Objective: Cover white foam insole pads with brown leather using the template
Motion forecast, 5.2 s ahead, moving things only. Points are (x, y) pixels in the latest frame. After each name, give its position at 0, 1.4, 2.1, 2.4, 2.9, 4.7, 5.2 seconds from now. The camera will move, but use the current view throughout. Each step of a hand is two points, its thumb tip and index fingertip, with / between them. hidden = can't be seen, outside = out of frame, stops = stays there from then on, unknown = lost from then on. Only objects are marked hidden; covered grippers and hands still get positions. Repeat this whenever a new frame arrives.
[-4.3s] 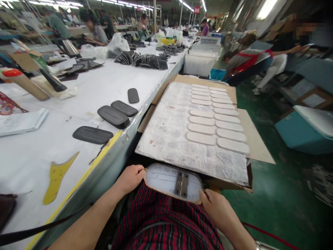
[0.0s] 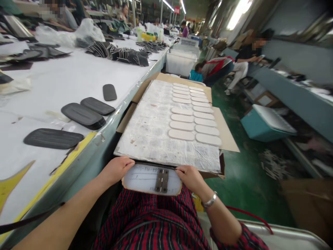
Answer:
left hand: (135, 163)/(135, 167) (128, 179)/(122, 188) (123, 173)/(124, 179) (123, 175)/(125, 181) (126, 171)/(124, 181) (130, 170)/(131, 162) unknown
right hand: (178, 171)/(178, 178) (182, 178)/(182, 195) (178, 183)/(181, 200) (181, 183)/(183, 193) (182, 181)/(184, 193) (188, 154)/(189, 157) (184, 129)/(185, 127)

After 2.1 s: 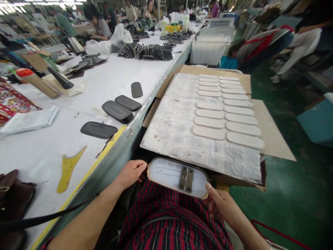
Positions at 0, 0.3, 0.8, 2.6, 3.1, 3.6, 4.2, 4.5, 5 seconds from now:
translucent oval hinged template with brown leather edging: (178, 178) (179, 178) (179, 177) (175, 174) hidden hidden (175, 188) (177, 179) (176, 180)
white oval foam insole pad: (209, 133) (209, 133) (209, 133) (209, 133) (208, 127) (209, 125) (171, 186) (197, 167) (176, 178)
left hand: (149, 165)/(149, 171) (149, 167)/(150, 173) (151, 164)/(149, 172) (154, 163)/(155, 156) unknown
right hand: (205, 186)/(208, 204) (209, 186)/(210, 197) (210, 184)/(212, 197) (217, 154)/(218, 158) (212, 125)/(213, 123) (217, 129)/(215, 123) (195, 212)/(193, 168) (222, 184)/(208, 172) (189, 194)/(188, 174)

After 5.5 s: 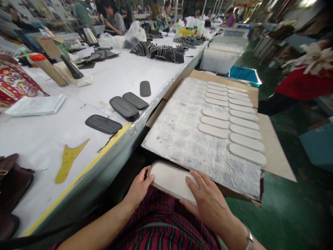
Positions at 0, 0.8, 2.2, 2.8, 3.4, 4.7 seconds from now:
white oval foam insole pad: (175, 181) (180, 182) (180, 180) (177, 186) (180, 186) (178, 182)
left hand: (153, 174)/(154, 167) (182, 213)/(200, 192) (181, 220)/(199, 195) (147, 163)/(146, 163) (173, 169)/(174, 155) (159, 171)/(169, 164)
right hand: (185, 200)/(186, 180) (238, 184)/(232, 167) (208, 195)/(210, 200) (206, 195)/(211, 201) (206, 188)/(207, 179) (172, 165)/(164, 165)

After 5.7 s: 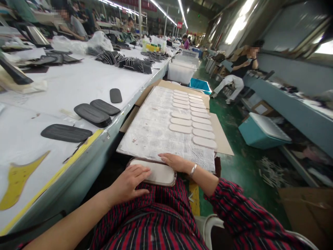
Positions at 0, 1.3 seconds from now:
left hand: (147, 190)/(152, 173) (151, 174)/(151, 167)
right hand: (161, 159)/(158, 157) (167, 181)/(165, 179)

